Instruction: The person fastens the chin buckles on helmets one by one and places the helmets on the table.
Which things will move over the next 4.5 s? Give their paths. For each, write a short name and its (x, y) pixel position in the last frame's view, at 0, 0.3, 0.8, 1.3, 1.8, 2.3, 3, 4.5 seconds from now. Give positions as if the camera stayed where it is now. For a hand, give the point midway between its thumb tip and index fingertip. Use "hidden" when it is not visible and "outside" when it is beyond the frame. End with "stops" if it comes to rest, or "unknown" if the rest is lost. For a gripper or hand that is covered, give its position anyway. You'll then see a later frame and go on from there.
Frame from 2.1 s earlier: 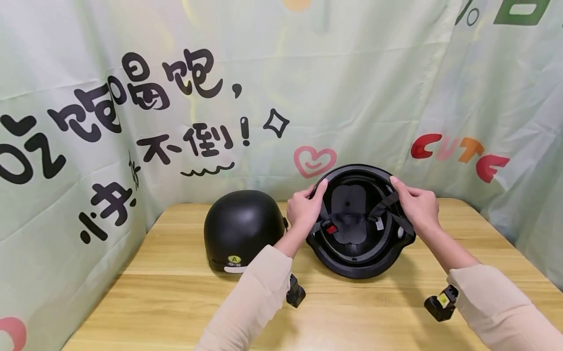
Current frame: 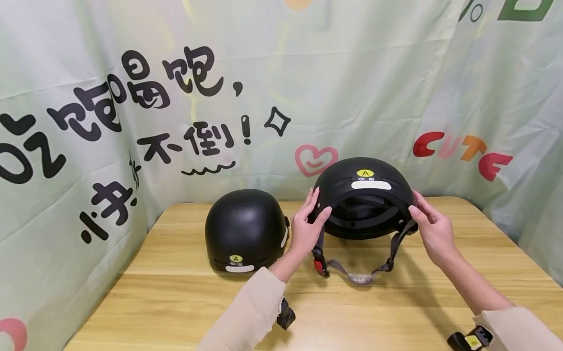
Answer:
black helmet with yellow sticker: (364, 197) (364, 197) (362, 196) (361, 203) (359, 217) (362, 229) (364, 244) (361, 247)
left hand: (329, 198) (327, 200) (325, 208) (323, 217) (322, 228) (325, 243) (330, 258) (331, 264)
right hand: (418, 198) (418, 205) (414, 211) (411, 223) (408, 236) (410, 250) (411, 268) (403, 267)

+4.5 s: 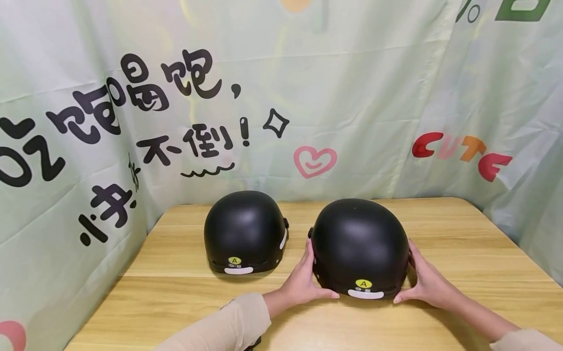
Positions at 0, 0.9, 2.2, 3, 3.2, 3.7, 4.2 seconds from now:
black helmet with yellow sticker: (360, 249) (361, 245) (368, 234) stops
left hand: (330, 265) (334, 259) (343, 248) (312, 231) (299, 227) (265, 222) (216, 215)
right hand: (403, 269) (405, 257) (413, 244) (411, 233) (401, 226) (372, 216) (331, 208)

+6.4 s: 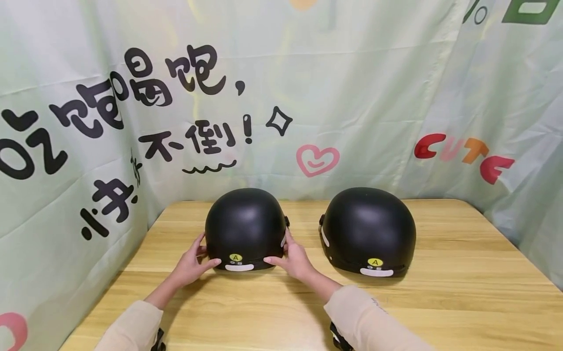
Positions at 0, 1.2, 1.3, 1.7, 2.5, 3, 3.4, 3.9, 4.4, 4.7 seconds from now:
black helmet with yellow sticker: (246, 229) (245, 226) (246, 224) (245, 219) (242, 212) (244, 208) stops
left hand: (215, 246) (212, 242) (211, 240) (207, 235) (202, 227) (202, 220) (204, 218) (204, 212) stops
right hand: (280, 242) (281, 235) (282, 234) (281, 227) (277, 222) (281, 227) (285, 224) (287, 220) (288, 215) (290, 214)

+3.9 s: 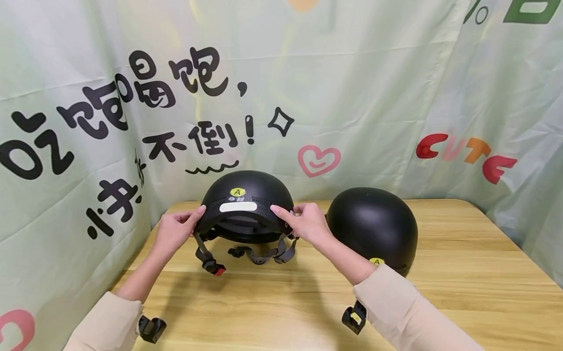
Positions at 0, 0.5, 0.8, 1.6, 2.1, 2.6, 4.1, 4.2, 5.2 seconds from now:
black helmet with yellow sticker: (245, 207) (248, 206) (248, 205) (248, 204) (250, 205) (251, 208) (252, 218) stops
left hand: (207, 212) (207, 209) (206, 208) (200, 204) (200, 202) (203, 197) (212, 197) (212, 200) (218, 212)
right hand: (288, 219) (289, 214) (292, 213) (295, 210) (295, 210) (296, 208) (293, 210) (292, 208) (290, 206)

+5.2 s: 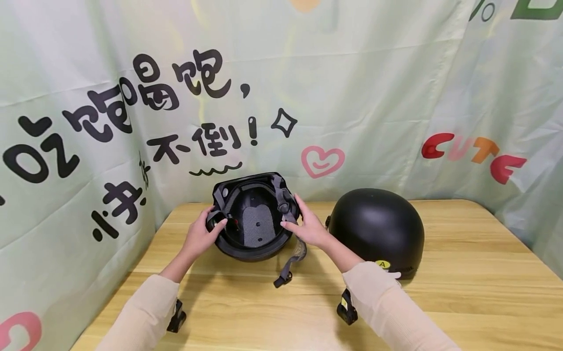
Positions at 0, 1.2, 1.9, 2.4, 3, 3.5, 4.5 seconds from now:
left hand: (222, 213) (227, 222) (253, 232) (263, 236) (262, 241) (262, 238) (252, 216)
right hand: (293, 207) (296, 205) (296, 193) (285, 192) (274, 197) (271, 198) (297, 197)

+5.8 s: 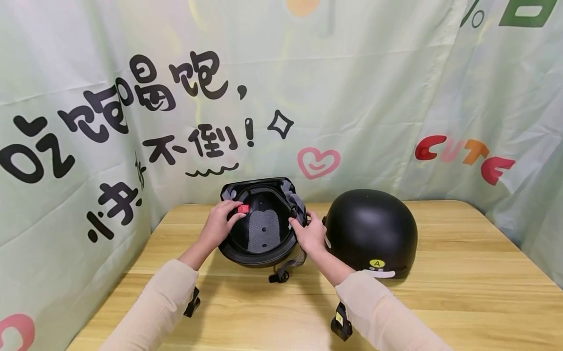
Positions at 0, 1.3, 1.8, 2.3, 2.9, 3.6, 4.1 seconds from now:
right hand: (302, 215) (294, 281) (289, 293) (283, 288) (290, 277) (292, 288) (290, 292)

